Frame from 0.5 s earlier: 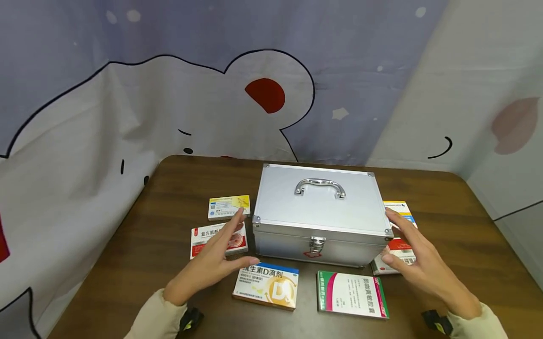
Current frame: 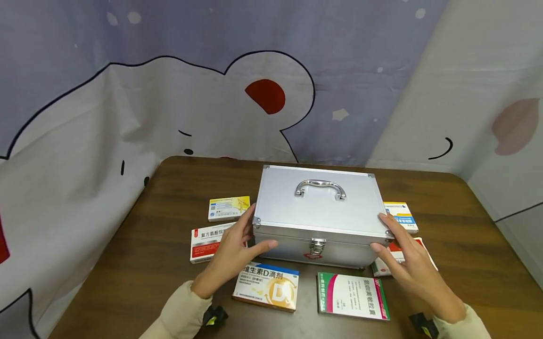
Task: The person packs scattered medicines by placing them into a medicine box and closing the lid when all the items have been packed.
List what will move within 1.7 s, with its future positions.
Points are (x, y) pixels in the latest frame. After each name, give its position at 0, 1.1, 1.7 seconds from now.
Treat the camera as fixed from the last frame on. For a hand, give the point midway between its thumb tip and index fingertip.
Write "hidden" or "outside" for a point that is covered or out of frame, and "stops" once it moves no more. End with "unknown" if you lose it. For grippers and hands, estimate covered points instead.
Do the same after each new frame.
silver medicine case lid: (321, 202) (322, 193) (322, 184)
left hand: (265, 221) (266, 204) (261, 211)
right hand: (374, 233) (384, 213) (386, 195)

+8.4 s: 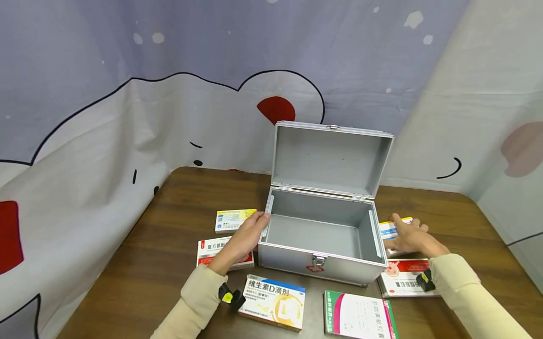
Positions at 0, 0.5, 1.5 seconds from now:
white, blue and yellow medicine carton: (398, 234) (399, 234) (411, 213)
right hand: (383, 232) (383, 232) (394, 210)

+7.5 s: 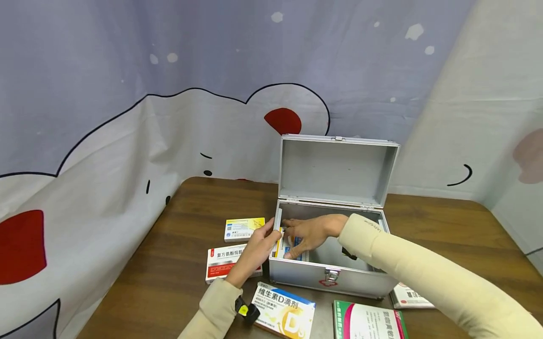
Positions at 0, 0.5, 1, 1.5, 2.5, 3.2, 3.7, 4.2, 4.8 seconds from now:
red and white medicine carton: (411, 298) (411, 298) (411, 298) (411, 298) (438, 295) (437, 284) (437, 275) (446, 264) hidden
right hand: (285, 242) (335, 225) (411, 233) (413, 265) (401, 273) unknown

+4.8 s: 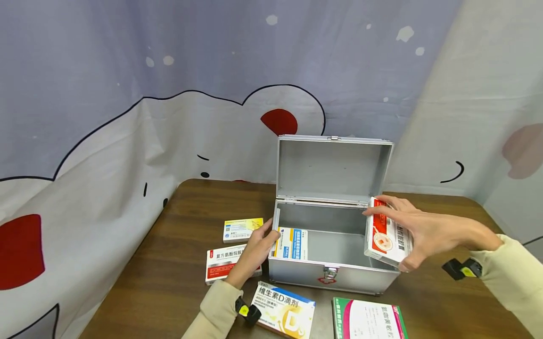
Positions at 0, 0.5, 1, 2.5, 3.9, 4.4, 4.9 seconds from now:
red and white medicine carton: (390, 234) (369, 236) (359, 239) (344, 244) (329, 246) stops
right hand: (380, 240) (361, 241) (351, 242) (334, 249) (321, 244) (355, 259) (363, 318)

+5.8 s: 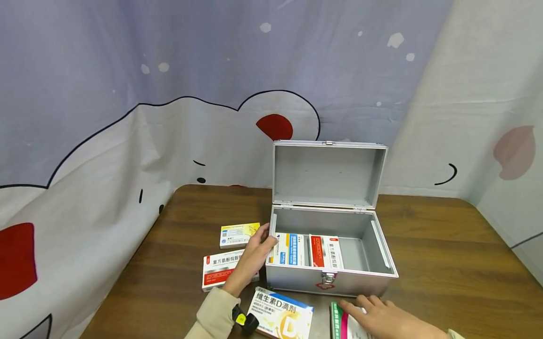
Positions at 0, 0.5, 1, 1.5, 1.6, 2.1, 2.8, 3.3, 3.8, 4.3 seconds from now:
green, pink and white medicine carton: (365, 324) (360, 318) (354, 265) (350, 240) (349, 240) (348, 247) (351, 256) (353, 258) stops
right hand: (344, 322) (345, 319) (336, 255) (336, 234) (333, 229) (334, 241) (341, 244) (340, 252) stops

